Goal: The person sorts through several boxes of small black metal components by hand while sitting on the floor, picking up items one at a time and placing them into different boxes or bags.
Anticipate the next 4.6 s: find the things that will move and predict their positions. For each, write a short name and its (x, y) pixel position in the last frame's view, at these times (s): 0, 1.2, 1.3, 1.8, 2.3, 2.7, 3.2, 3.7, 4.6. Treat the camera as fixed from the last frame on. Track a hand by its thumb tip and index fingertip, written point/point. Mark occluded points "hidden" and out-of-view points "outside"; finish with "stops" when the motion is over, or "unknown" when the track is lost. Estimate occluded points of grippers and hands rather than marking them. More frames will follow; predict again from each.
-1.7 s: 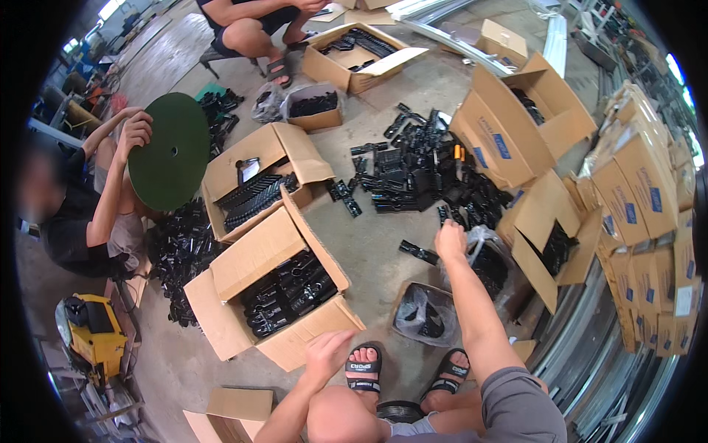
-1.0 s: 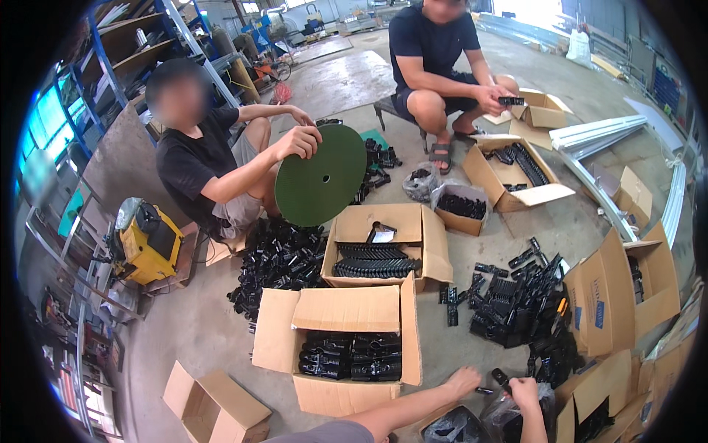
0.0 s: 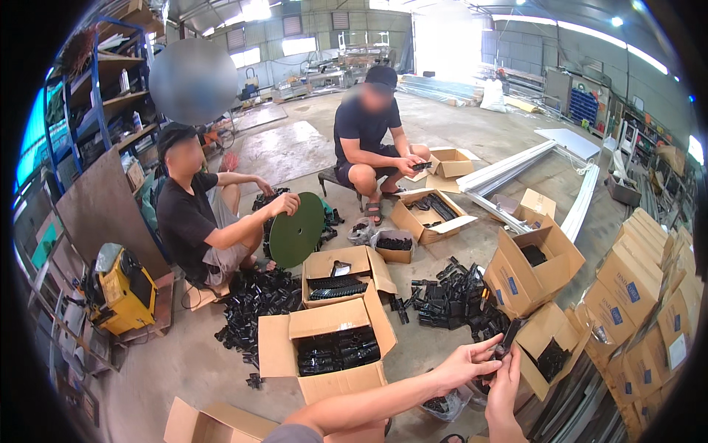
black metal clamp half: (510, 337) (485, 373) (485, 374) (486, 378) (485, 380) (480, 383) (465, 355) (471, 364) (474, 359)
black metal clamp half: (494, 357) (479, 378) (479, 378) (481, 380) (481, 382) (478, 383) (463, 357) (470, 364) (472, 358)
left hand: (499, 362)/(502, 338) (471, 402)/(474, 374) (470, 402)/(474, 373) (471, 405)/(476, 375) (468, 406)/(472, 388) (467, 410)/(478, 366) (448, 378)/(461, 340) (447, 383)/(465, 351) (449, 381)/(465, 347)
right hand: (507, 357)/(502, 345) (483, 379)/(486, 368) (492, 372)/(493, 361) (493, 374)/(494, 363) (494, 373)/(497, 362) (491, 375)/(493, 360) (494, 379)/(494, 367) (489, 385)/(489, 384) (496, 351)/(497, 344)

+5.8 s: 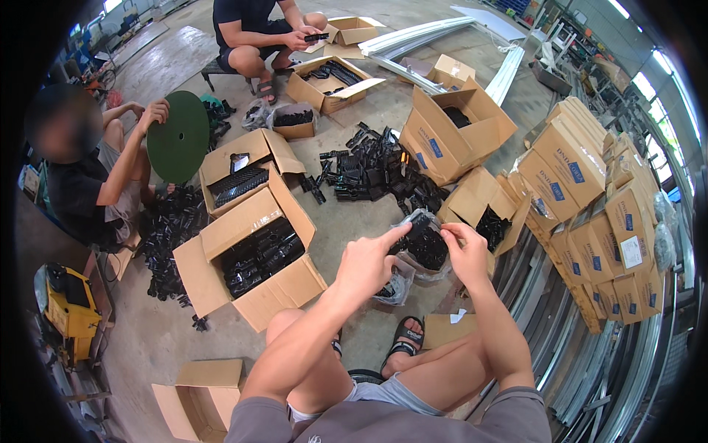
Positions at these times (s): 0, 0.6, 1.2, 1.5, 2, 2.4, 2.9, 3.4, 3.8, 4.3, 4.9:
black metal clamp half: (412, 236) (389, 208) (408, 193) (409, 198) (421, 220) (434, 226) (433, 228) (438, 233) (436, 233) (435, 233) (435, 241)
black metal clamp half: (409, 238) (388, 210) (407, 197) (408, 201) (418, 222) (432, 228) (431, 231) (436, 236) (434, 236) (432, 236) (433, 243)
left hand: (393, 261)/(406, 225) (397, 232)/(382, 192) (411, 227)/(398, 184) (408, 230)/(398, 189) (420, 255)/(412, 208) (427, 262)/(422, 214) (428, 262)/(424, 214) (428, 266)/(429, 220) (427, 266)/(427, 219) (427, 265)/(427, 217) (402, 266)/(433, 238)
right hand: (443, 235)/(443, 231) (379, 287)/(379, 282) (389, 274)/(388, 271) (417, 232)/(417, 226) (436, 227)/(438, 219) (446, 232)/(450, 223) (448, 232)/(450, 225) (455, 230)/(451, 232) (454, 231)/(451, 231) (454, 233)/(451, 238) (456, 228)/(448, 230)

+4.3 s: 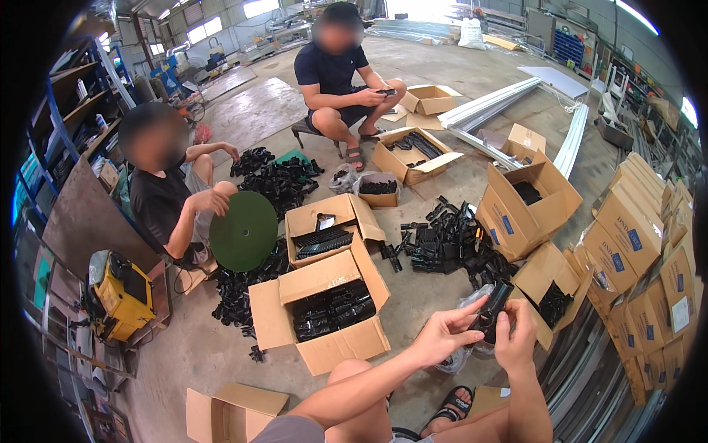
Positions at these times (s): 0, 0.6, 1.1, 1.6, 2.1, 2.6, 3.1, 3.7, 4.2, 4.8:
black metal clamp half: (492, 309) (493, 316) (478, 314) (461, 299) (471, 323) (474, 325) (476, 326) (476, 320) (465, 314) (462, 298)
black metal clamp half: (490, 311) (491, 318) (476, 317) (453, 299) (467, 324) (471, 326) (473, 327) (472, 322) (462, 316) (460, 300)
left hand: (482, 337)/(488, 294) (460, 336)/(490, 313) (465, 315)/(465, 281) (463, 312)/(465, 296) (464, 346)/(464, 319) (466, 342)/(470, 320) (466, 350)/(473, 319) (460, 354)/(473, 311) (455, 340)/(462, 298) (449, 324)/(457, 280)
right hand: (509, 310)/(506, 314) (513, 305)/(506, 307) (504, 312)/(504, 313) (459, 340)/(472, 323) (478, 326)/(482, 304) (480, 324)/(484, 307) (486, 320)/(489, 305) (485, 317)/(488, 299) (489, 301)/(483, 288) (459, 333)/(463, 335)

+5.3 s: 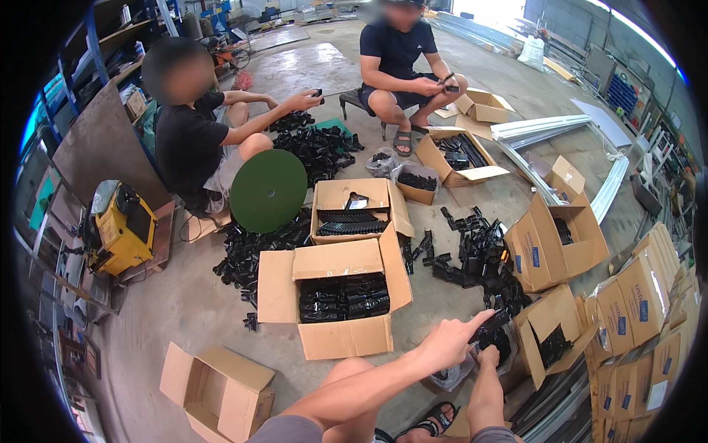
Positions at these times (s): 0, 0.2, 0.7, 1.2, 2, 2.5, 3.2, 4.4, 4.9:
black metal clamp half: (490, 324) (498, 326) (495, 331) (490, 327) (491, 347) (491, 346) (491, 350) (500, 342) (500, 341)
black metal clamp half: (488, 327) (495, 328) (493, 333) (487, 329) (488, 348) (488, 348) (488, 351) (498, 343) (498, 342)
left hand: (466, 347)/(489, 307) (469, 347)/(493, 308) (472, 350)/(497, 313) (468, 346)/(490, 310) (462, 360)/(482, 339) (461, 364)/(483, 336) (464, 368)/(487, 341) (478, 364)/(504, 331) (487, 362)/(503, 324)
right hand: (480, 352)/(486, 351) (483, 354)/(485, 353) (484, 359)/(483, 359) (509, 326)/(505, 321) (496, 352)/(497, 348) (493, 355)/(495, 352) (498, 352)/(503, 342) (519, 340)/(521, 326) (525, 332)/(520, 325)

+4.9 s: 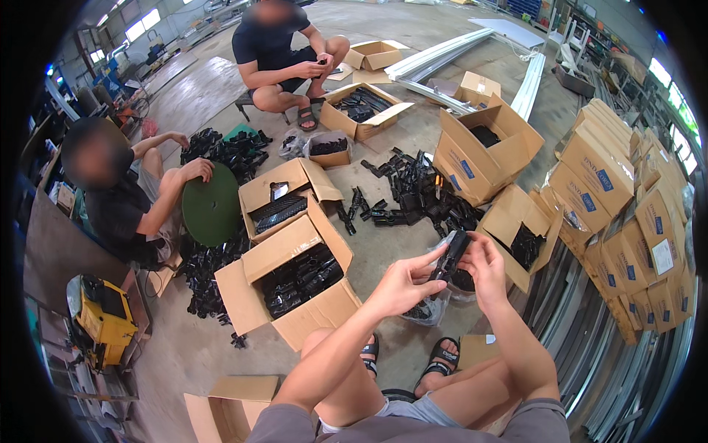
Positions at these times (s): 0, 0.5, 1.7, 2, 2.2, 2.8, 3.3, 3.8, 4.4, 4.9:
black metal clamp half: (449, 259) (406, 224) (425, 230) (443, 246) (446, 248) (449, 251) (450, 251) (450, 251) (455, 254) (291, 257)
black metal clamp half: (447, 261) (405, 226) (424, 232) (441, 248) (444, 250) (447, 253) (447, 253) (447, 252) (452, 256) (290, 260)
left hand: (442, 285)/(443, 242) (405, 242)/(394, 211) (423, 257)/(409, 214) (439, 277)/(430, 228) (442, 278)/(432, 230) (444, 282)/(436, 233) (442, 284)/(437, 236) (443, 283)/(436, 235) (447, 287)/(445, 239) (293, 277)/(286, 249)
right hand: (473, 242)/(466, 237) (410, 306)/(412, 302) (458, 241)/(457, 229) (459, 246)/(460, 236) (463, 245)/(465, 237) (464, 250)/(467, 241) (465, 248)/(467, 244) (465, 251)/(469, 247) (471, 245)/(472, 256) (487, 246)/(477, 270)

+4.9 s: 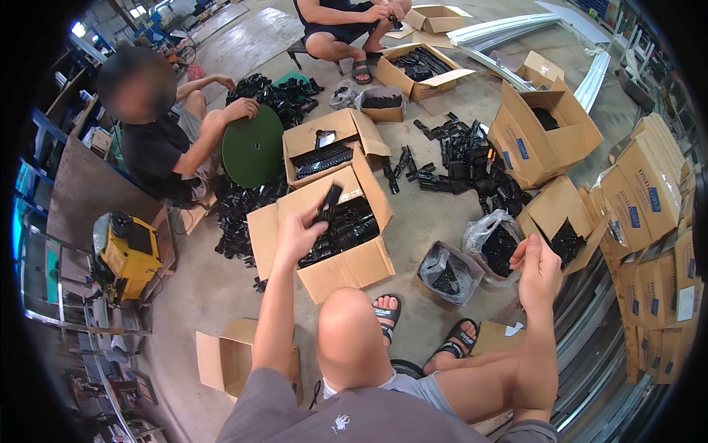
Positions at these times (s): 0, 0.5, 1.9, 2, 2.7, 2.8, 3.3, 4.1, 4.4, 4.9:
black metal clamp half: (327, 207) (303, 230) hidden hidden hidden hidden hidden hidden hidden hidden
black metal clamp half: (326, 209) (302, 231) hidden hidden hidden hidden hidden hidden hidden hidden
black metal clamp half: hidden hidden (441, 185) (442, 186) (504, 242) (508, 247) (488, 250) (496, 275) (494, 274) (500, 270)
black metal clamp half: hidden hidden (442, 192) (443, 193) (512, 246) (516, 252) (509, 266) (506, 282) (505, 281) (503, 276)
left hand: (326, 228)/(324, 197) (298, 252)/(302, 227) (430, 193)/(431, 191) (431, 193)/(432, 192) (496, 243)/(500, 242) (501, 254)/(505, 252) (478, 256)/(484, 252) (485, 279)/(493, 265) (494, 279)/(494, 262) (497, 297)/(498, 263)
right hand: (534, 233)/(518, 256) (518, 235)/(512, 254) (489, 302)/(491, 280) (489, 301)/(490, 280) (523, 251)/(516, 246) (534, 249)/(525, 242) (533, 255)/(523, 254) (527, 253)/(510, 254) (528, 252)/(509, 249) (520, 255)/(510, 253)

